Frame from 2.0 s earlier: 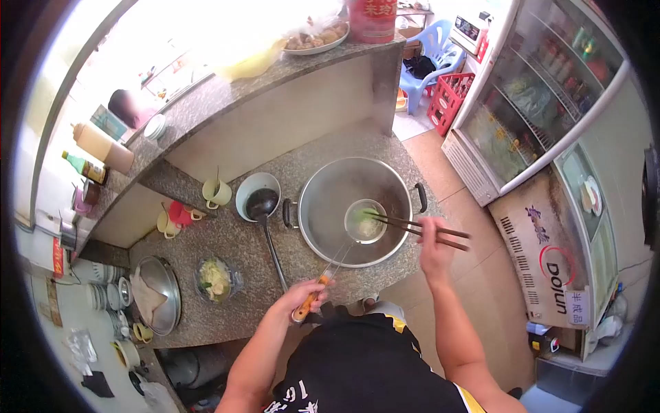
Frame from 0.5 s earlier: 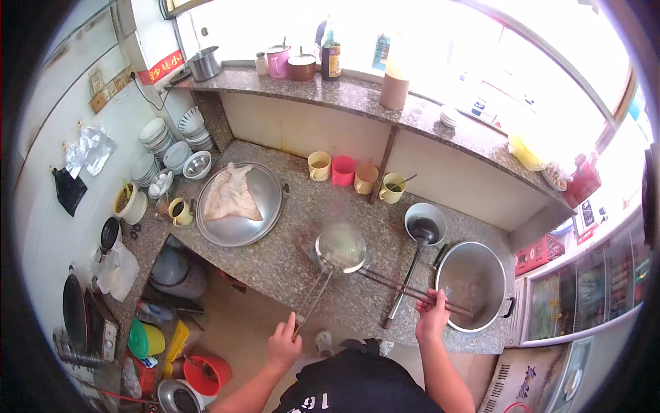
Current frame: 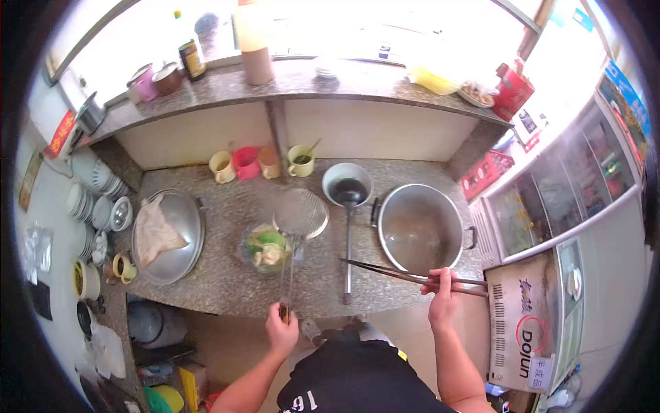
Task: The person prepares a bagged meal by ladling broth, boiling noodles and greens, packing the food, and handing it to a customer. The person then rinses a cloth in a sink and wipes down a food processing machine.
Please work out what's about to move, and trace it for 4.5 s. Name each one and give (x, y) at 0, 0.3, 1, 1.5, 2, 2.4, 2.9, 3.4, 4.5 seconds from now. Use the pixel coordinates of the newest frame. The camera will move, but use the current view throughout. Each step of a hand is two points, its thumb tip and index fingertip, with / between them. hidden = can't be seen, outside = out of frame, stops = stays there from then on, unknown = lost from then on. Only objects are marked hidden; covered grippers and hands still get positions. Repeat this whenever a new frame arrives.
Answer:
wire strainer with wooden handle: (294, 243) (347, 210) (337, 193) (336, 187) (338, 192) (347, 203) (346, 212) (346, 221) (346, 221)
long dark cooking chopsticks: (415, 278) (417, 274) (419, 188) (412, 190) (438, 194) (458, 232) (462, 236) (401, 217) (312, 254)
black ladle: (349, 225) (349, 225) (341, 209) (340, 205) (345, 207) (354, 220) (354, 230) stops
small green vegetable leaf: hidden hidden (379, 176) (371, 180) (387, 170) (414, 219) (416, 215) (327, 204) hidden
left hand: (293, 313)/(284, 304) (361, 266)/(347, 260) (358, 242)/(350, 234) (357, 241)/(349, 233) (363, 242)/(354, 236) (371, 253)/(363, 245) (371, 262)/(356, 255) (335, 283)/(319, 271) (156, 234)/(150, 220)
right hand: (442, 268)/(429, 274) (405, 265)/(409, 267) (424, 179)/(416, 184) (417, 180)/(410, 184) (449, 189)/(442, 191) (459, 226)/(453, 231) (467, 233)/(462, 236) (415, 207)/(407, 211) (317, 244)/(311, 249)

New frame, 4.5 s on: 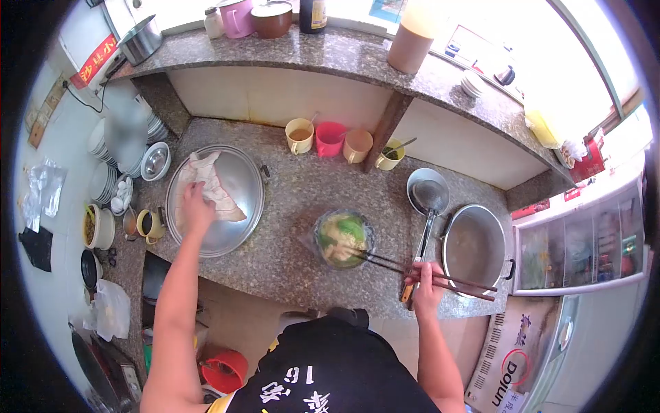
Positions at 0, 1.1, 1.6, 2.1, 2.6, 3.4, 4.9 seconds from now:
long dark cooking chopsticks: (423, 275) (468, 311) (427, 281) (439, 292) (433, 283) (423, 269) (423, 269)
black ladle: (427, 235) (427, 235) (427, 235) (427, 235) (422, 281) (438, 237) (228, 225)
plain metal pot lid: (217, 200) (218, 196) (421, 243) (483, 258) (476, 251) stops
beige cloth: (209, 188) (202, 175) (435, 229) (495, 251) (486, 248) stops
domed metal lid with yellow knob: hidden hidden hidden hidden (385, 255) (220, 203) (173, 184)
left hand: (209, 203)/(203, 184) (196, 181)/(193, 170) (464, 245)/(470, 227) (509, 267)/(517, 259) (503, 264)/(513, 254) (210, 208)/(202, 187) (149, 183)/(147, 175)
right hand: (427, 264)/(415, 266) (479, 307)/(472, 305) (435, 290)/(432, 284) (446, 319)/(452, 312) (441, 310)/(445, 306) (417, 304)/(432, 288) (240, 267)/(243, 250)

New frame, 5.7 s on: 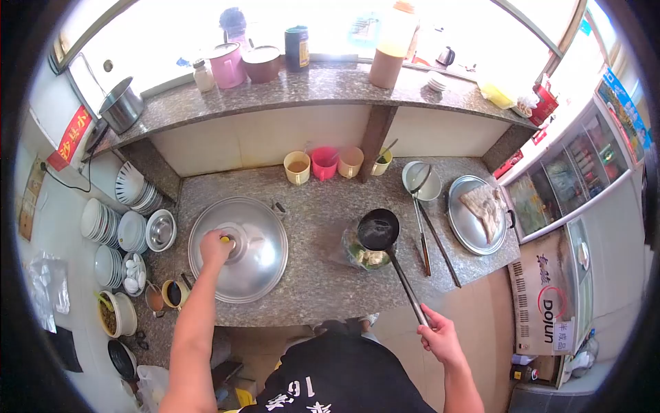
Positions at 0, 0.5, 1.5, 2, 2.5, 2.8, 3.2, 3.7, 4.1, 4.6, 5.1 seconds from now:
black ladle: (393, 258) (409, 261) (441, 202) (436, 205) stops
clear plastic bag of food: (366, 251) (366, 251) (366, 251) (366, 244) (366, 247) (374, 242) (378, 240) (381, 237) (382, 235) (390, 259) (388, 248)
left hand: (231, 243)/(227, 237) (248, 269)/(237, 252) (337, 280)/(330, 272) (348, 257)/(349, 258) (350, 255)/(349, 258) (365, 229)/(360, 230) (379, 237)/(376, 236) (380, 242)/(377, 239) (363, 251)/(362, 249) (396, 230)/(396, 225) (398, 230)/(398, 227)
right hand: (419, 329)/(423, 306) (429, 331)/(434, 312) (453, 263)/(460, 242) (440, 262)/(453, 243) (396, 244)/(393, 244) (400, 232)/(398, 236) (402, 231)/(399, 232) (406, 227)/(404, 230) (420, 226)/(419, 222) (409, 227)/(404, 221) (388, 218)/(376, 221)

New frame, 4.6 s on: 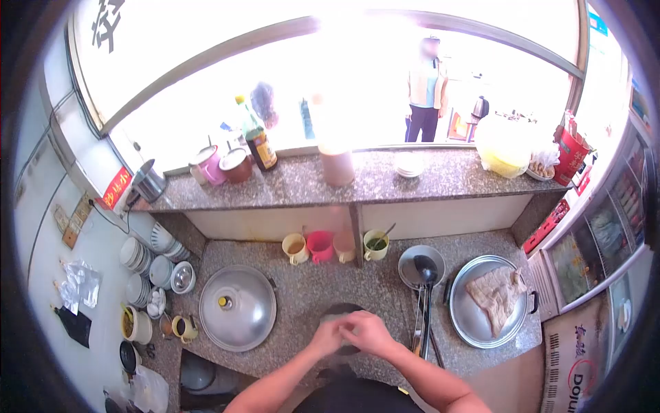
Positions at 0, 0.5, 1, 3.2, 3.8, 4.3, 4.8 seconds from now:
clear plastic bag of food: (340, 351) (348, 340) (346, 327) hidden (347, 327) stops
black plastic bag: hidden hidden hidden (135, 347) (218, 380) outside (281, 384)
left hand: (347, 327)/(350, 323) (344, 329)/(346, 326) (332, 342)/(330, 339) (118, 349)/(119, 344) (203, 383)/(212, 380) outside/(318, 412) (245, 382)/(250, 382)
right hand: (344, 331)/(340, 324) (343, 314)/(335, 314) (356, 309)/(357, 307) (173, 373)/(177, 368) (233, 385)/(231, 387) outside (305, 379)/(298, 370)

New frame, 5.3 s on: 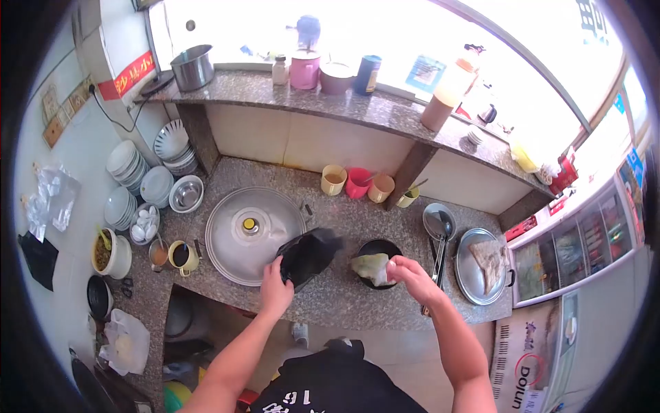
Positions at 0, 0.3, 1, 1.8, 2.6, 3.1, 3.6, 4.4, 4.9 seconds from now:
clear plastic bag of food: (372, 268) (329, 295) hidden hidden hidden hidden hidden hidden hidden
black plastic bag: (308, 256) (313, 264) (459, 388) (531, 358) (568, 278) (553, 230) (550, 185) (511, 128) (490, 89)
left hand: (287, 280)/(280, 257) (296, 306)/(292, 279) (460, 378)/(463, 365) (544, 353)/(545, 348) (570, 279)/(569, 272) (557, 228)/(555, 222) (551, 185)/(547, 177) (510, 117)/(509, 116) (490, 82)/(490, 82)
right hand: (391, 270)/(385, 273) (378, 254)/(363, 250) (476, 375)/(472, 373) (523, 364)/(521, 363) (594, 240)/(594, 237) (591, 173)/(591, 171) (559, 174)/(561, 172) (537, 164)/(536, 164) (528, 144)/(527, 146)

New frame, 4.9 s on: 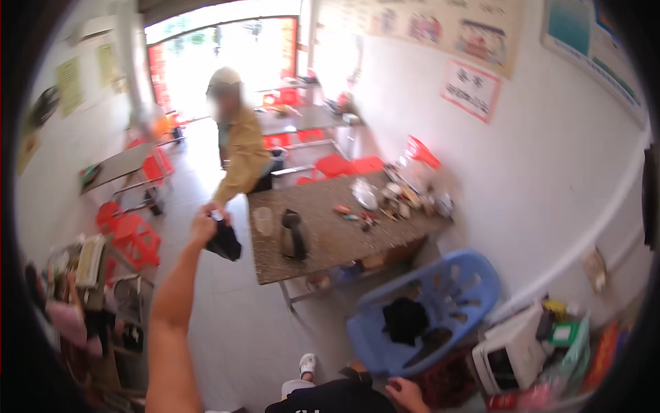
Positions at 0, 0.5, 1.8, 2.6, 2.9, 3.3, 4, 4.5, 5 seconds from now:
black plastic bag: (223, 240) (236, 222) hidden hidden hidden hidden hidden hidden hidden
left hand: (216, 216)/(220, 212) (226, 200)/(225, 188) outside unknown
right hand: (386, 388)/(390, 381) (388, 371)/(393, 361) unknown

